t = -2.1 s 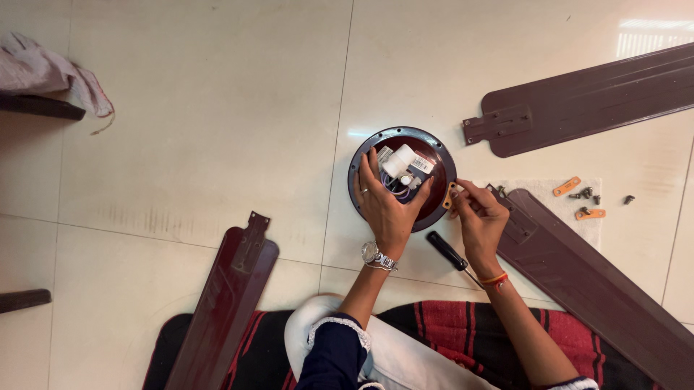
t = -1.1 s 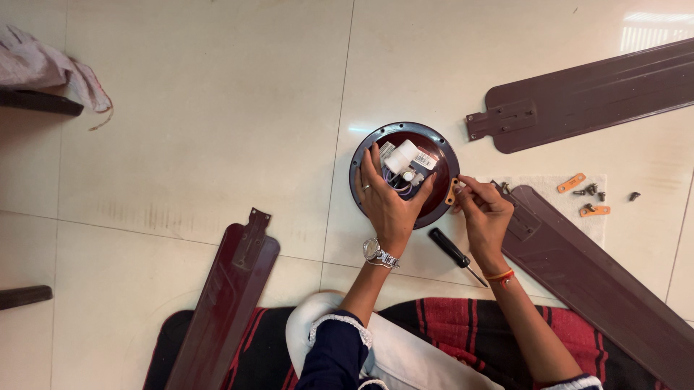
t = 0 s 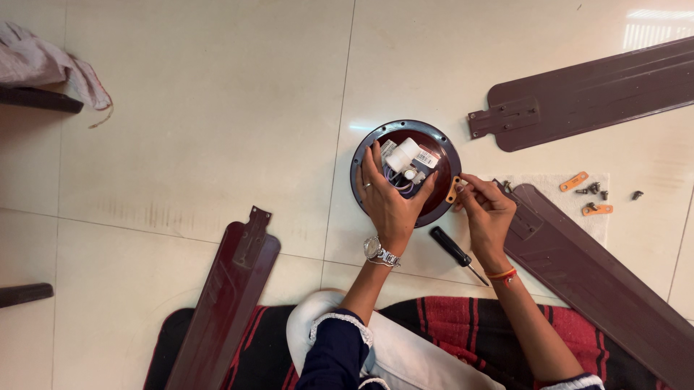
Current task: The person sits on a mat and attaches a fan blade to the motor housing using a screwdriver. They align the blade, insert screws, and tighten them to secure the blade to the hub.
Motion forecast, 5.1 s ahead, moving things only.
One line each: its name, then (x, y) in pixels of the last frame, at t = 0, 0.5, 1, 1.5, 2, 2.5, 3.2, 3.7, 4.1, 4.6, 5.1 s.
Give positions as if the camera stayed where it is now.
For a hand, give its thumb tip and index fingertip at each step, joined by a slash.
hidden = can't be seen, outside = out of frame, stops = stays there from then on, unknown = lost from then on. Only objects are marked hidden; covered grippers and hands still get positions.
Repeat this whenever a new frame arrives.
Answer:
maroon fan blade: (605, 277) (605, 277) (605, 277) (605, 277) (605, 277) (605, 277) (607, 299) (604, 312) (618, 340) (619, 321) (592, 265)
orange two-hole gasket: (453, 190) (453, 190) (452, 190) (452, 190) (452, 191) (453, 192) (439, 190) stops
left hand: (434, 175)/(367, 146) (434, 176)/(368, 147) (434, 175)/(367, 146) (434, 175)/(367, 146) (434, 175)/(368, 146) (434, 175)/(368, 147) (427, 176)/(358, 145) (427, 223)/(359, 194) (449, 271)/(419, 244) (519, 283)/(514, 264) (516, 241)/(512, 227)
right hand: (459, 188)/(461, 174) (458, 188)/(461, 174) (457, 190)/(460, 176) (457, 190)/(460, 176) (457, 190)/(460, 175) (458, 191)/(462, 175) (528, 280)/(579, 237) (522, 297)/(576, 243) (532, 310)/(577, 265) (543, 316)/(564, 261) (539, 292)/(553, 237)

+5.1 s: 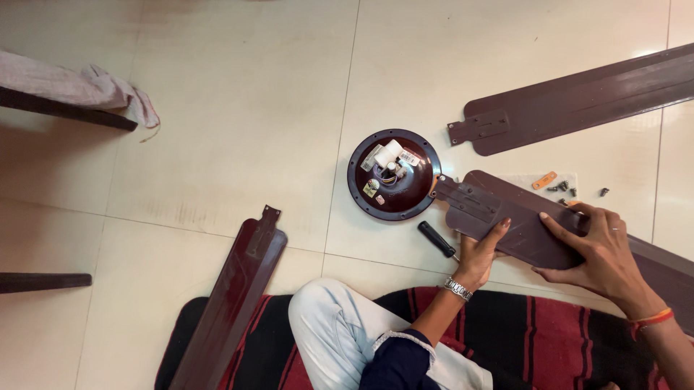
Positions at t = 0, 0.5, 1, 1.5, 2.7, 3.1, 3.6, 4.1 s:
maroon fan blade: (573, 237) (568, 232) (571, 230) (570, 235) (561, 227) stops
right hand: (534, 278)/(543, 223) (540, 277)/(545, 221) (545, 275)/(547, 217) (605, 191)/(617, 186) (546, 189)/(563, 222) (546, 188)/(566, 221) stops

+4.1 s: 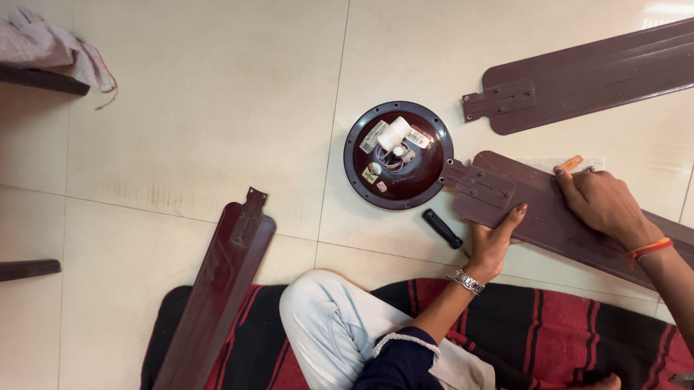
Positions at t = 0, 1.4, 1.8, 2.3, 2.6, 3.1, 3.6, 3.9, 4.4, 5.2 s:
small dark screw: hidden hidden hidden hidden (514, 192) (458, 165) (450, 163) (451, 163) (450, 162) hidden
right hand: (559, 171)/(578, 209) (559, 173)/(580, 210) (559, 175)/(572, 198) (606, 165)/(603, 152) (526, 185)/(530, 182) (472, 167)/(467, 161) (472, 177)/(454, 165) (465, 175)/(458, 168) (468, 174)/(452, 158) (460, 177)/(459, 172)

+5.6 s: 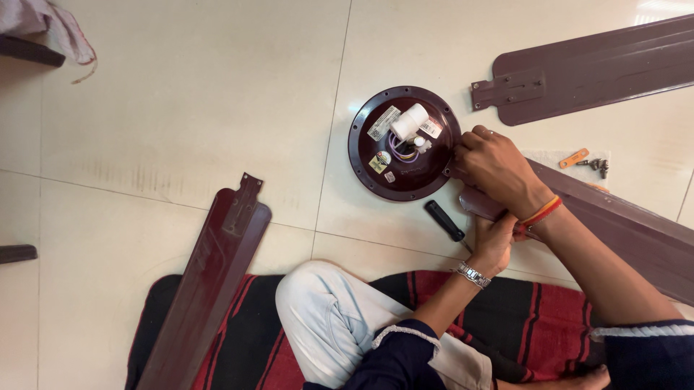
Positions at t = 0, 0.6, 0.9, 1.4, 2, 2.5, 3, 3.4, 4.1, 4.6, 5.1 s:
small dark screw: hidden (453, 151) (452, 151) (455, 150) (450, 153) (452, 153) (455, 152) (457, 152) (445, 169) stops
left hand: (522, 205)/(518, 197) (511, 207)/(508, 198) (514, 205)/(509, 195) (515, 204)/(511, 191) (511, 205)/(509, 196) (505, 209)/(499, 190) (504, 200)/(503, 198) (506, 201)/(503, 197) (504, 203)/(497, 183) (503, 205)/(494, 185) (508, 204)/(499, 192)
right hand: (458, 168)/(463, 158) (455, 154)/(458, 145) (452, 150)/(456, 143) (456, 151)/(455, 147) (456, 150)/(457, 150) (447, 155)/(460, 155) (447, 155)/(462, 151) (464, 158)/(462, 147) (462, 184)/(446, 166) stops

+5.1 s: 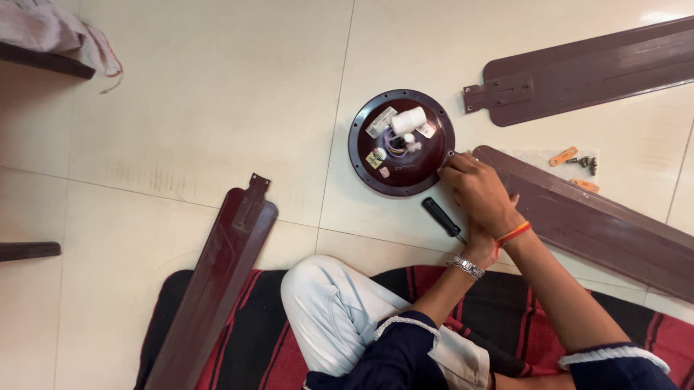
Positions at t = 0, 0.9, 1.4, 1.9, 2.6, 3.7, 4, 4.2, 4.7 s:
maroon fan blade: (574, 219) (573, 222) (577, 227) (583, 230) (573, 225) (588, 236) (582, 233) (581, 232) (578, 240)
left hand: (505, 208)/(496, 197) (500, 202)/(494, 194) (484, 200)/(496, 192) (490, 200)/(485, 195) (482, 201)/(482, 194) (499, 202)/(484, 188) (496, 202)/(482, 190) (495, 202)/(483, 192) (497, 204)/(491, 194)
right hand: (456, 190)/(441, 171) (449, 184)/(439, 168) (443, 180)/(438, 169) (435, 181)/(437, 173) (435, 179)/(431, 165) (439, 171)/(442, 168) (437, 173)/(436, 166) (437, 170)/(435, 165) (539, 195)/(543, 189)

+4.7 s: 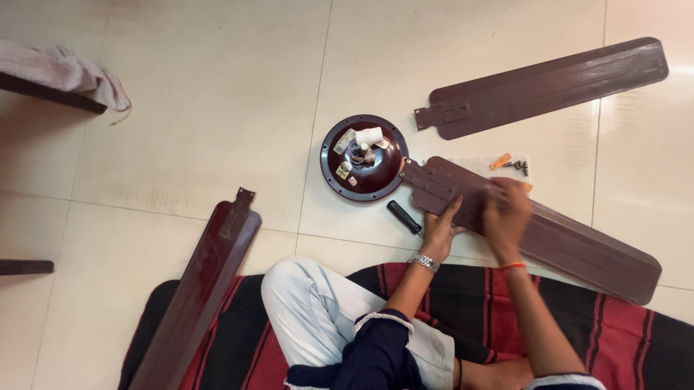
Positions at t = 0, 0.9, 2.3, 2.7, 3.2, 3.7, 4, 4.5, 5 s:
maroon fan blade: (531, 227) (531, 214) (532, 210) (529, 200) (529, 200) stops
small dark screw: hidden (534, 169) (524, 159) (526, 155) (526, 153) (523, 160) (524, 160) (500, 157) (415, 159)
left hand: (459, 201)/(456, 195) (465, 199)/(463, 193) (396, 166)/(355, 148) (390, 153)/(352, 126) stops
right hand: (490, 186)/(493, 180) (539, 170)/(541, 161) (524, 162)/(531, 156) (525, 155)/(532, 152) (526, 156)/(533, 153) (523, 163)/(529, 160) (523, 163)/(529, 161) (500, 156)/(496, 154) (422, 160)/(418, 154)

